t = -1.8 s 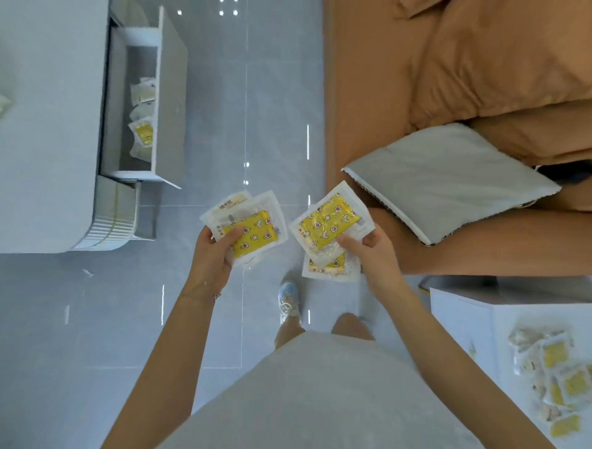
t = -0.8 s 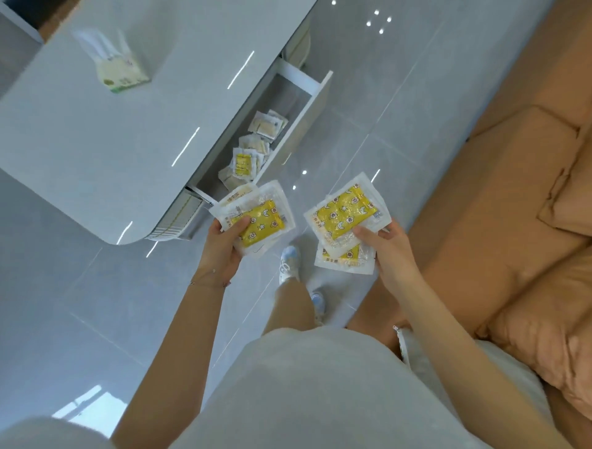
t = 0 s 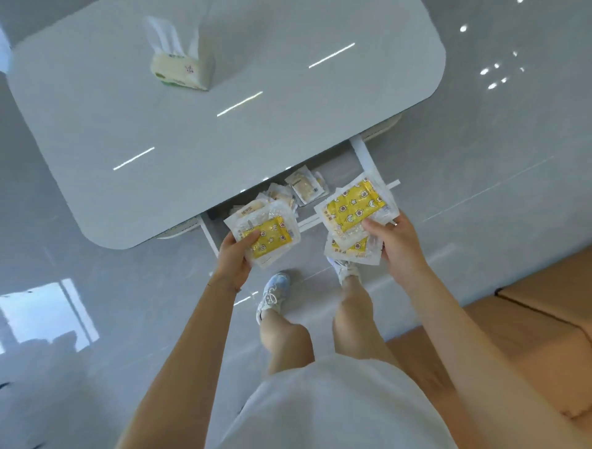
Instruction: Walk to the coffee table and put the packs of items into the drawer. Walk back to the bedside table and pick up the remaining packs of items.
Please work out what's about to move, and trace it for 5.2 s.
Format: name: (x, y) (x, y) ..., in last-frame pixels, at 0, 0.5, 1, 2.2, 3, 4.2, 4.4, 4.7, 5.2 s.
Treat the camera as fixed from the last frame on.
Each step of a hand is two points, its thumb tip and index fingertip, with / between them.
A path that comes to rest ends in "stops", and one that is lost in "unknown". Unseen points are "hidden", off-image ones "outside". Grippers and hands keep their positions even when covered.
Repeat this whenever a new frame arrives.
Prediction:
bunch of yellow and white packs: (266, 234) (265, 213) (268, 211) (210, 307) hidden hidden hidden hidden hidden
fanned bunch of yellow and white packs: (355, 215) (326, 186) (304, 188) hidden hidden hidden hidden hidden hidden
left hand: (258, 234)/(255, 222) (261, 215)/(255, 214) (265, 209)/(261, 208) (177, 374)/(127, 379) outside outside outside outside outside
right hand: (361, 224)/(366, 207) (332, 191)/(331, 184) (308, 191)/(309, 189) (202, 330)/(171, 288) outside outside outside outside outside

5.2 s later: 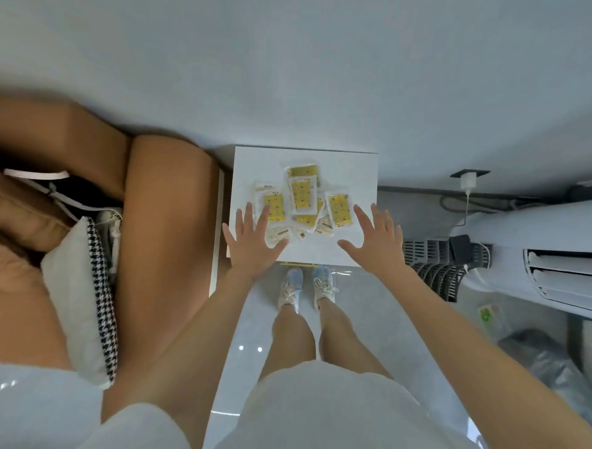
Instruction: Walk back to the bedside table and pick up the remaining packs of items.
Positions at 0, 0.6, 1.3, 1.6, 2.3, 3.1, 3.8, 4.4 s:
stack of yellow and white packs: (273, 206) (273, 206) (269, 206) (265, 205) (267, 201) (269, 197) (263, 200) (263, 224)
stack of yellow and white packs: (339, 209) (339, 209) (340, 210) (341, 210) (308, 201) (305, 198) (320, 213) (329, 213)
left hand: (289, 237)/(266, 204) (277, 211)/(253, 196) (270, 208)/(257, 205) (263, 205)/(253, 202) (265, 199)/(254, 196) (264, 198)/(260, 192) (260, 203)/(252, 195) (261, 229)/(251, 221)
right hand: (341, 238)/(358, 205) (326, 212)/(352, 196) (328, 215)/(357, 206) (349, 208)/(351, 212) (316, 198)/(317, 199) (313, 194)/(316, 194) (326, 214)/(328, 211) (334, 212)/(337, 213)

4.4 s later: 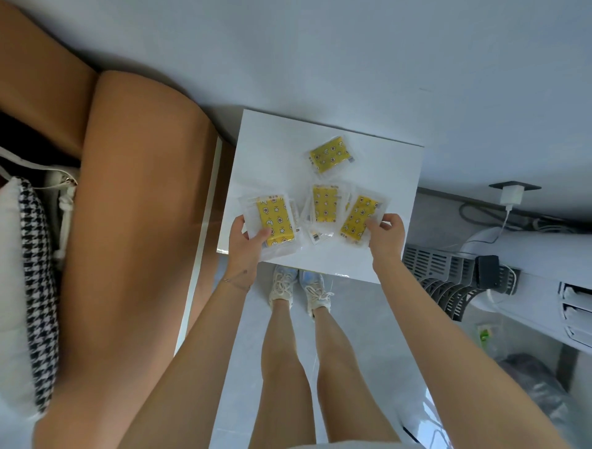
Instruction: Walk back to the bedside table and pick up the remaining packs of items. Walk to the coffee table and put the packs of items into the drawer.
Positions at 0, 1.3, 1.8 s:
stack of yellow and white packs: (273, 221) outside outside
stack of yellow and white packs: (361, 218) (51, 431) outside
left hand: (270, 230)/(259, 217) outside outside
right hand: (370, 218)/(374, 221) (59, 422)/(45, 412) outside

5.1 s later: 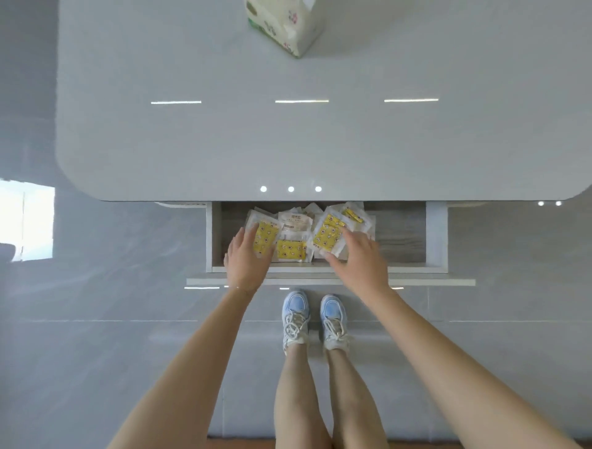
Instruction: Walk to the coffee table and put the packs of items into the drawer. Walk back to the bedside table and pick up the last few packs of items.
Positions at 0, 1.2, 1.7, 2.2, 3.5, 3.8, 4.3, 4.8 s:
left hand: (273, 245)/(256, 222) outside outside outside outside outside outside outside
right hand: (326, 251)/(343, 227) outside outside outside outside outside outside outside

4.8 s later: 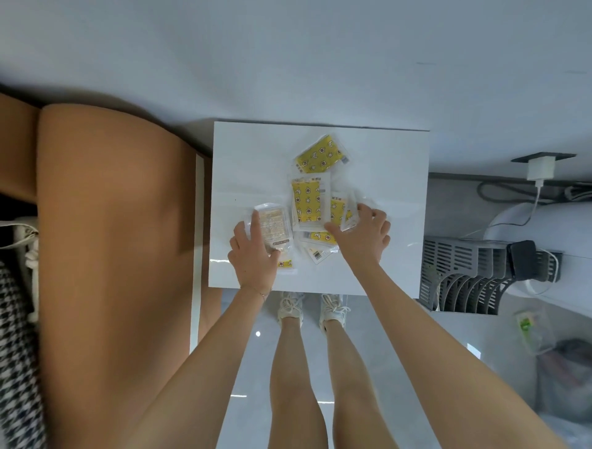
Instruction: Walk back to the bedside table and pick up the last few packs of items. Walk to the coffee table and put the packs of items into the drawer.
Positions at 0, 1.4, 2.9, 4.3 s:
bunch of white packs with printed backs: (272, 229) (262, 235) (301, 240) outside
loose bunch of yellow and white packs: (311, 202) (340, 219) (389, 230) outside
left hand: (276, 248)/(254, 213) (252, 247)/(236, 234) (283, 247)/(278, 238) outside
right hand: (327, 224)/(359, 208) (347, 237)/(375, 231) (416, 240)/(409, 254) outside

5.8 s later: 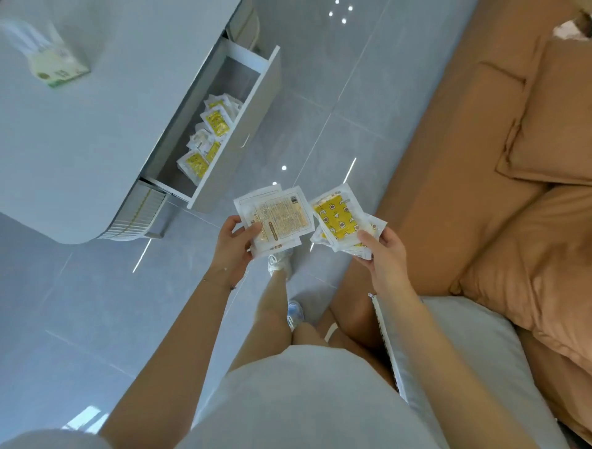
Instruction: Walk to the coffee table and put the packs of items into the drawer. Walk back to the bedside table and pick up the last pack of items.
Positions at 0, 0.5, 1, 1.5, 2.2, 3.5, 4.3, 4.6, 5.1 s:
bunch of white packs with printed backs: (277, 218) (213, 116) (203, 67) (198, 113) (194, 128) hidden hidden hidden hidden
loose bunch of yellow and white packs: (341, 220) (295, 90) outside (217, 70) (214, 99) hidden hidden hidden hidden
left hand: (259, 224)/(254, 218) (200, 128)/(195, 124) (194, 76)/(190, 80) (193, 118)/(191, 123) (190, 133)/(182, 140) (127, 233)/(98, 268) outside outside outside
right hand: (356, 234)/(359, 221) (311, 96)/(312, 88) (266, 1)/outside (229, 66)/(225, 64) (225, 96)/(225, 91) (110, 210)/(63, 217) outside outside outside

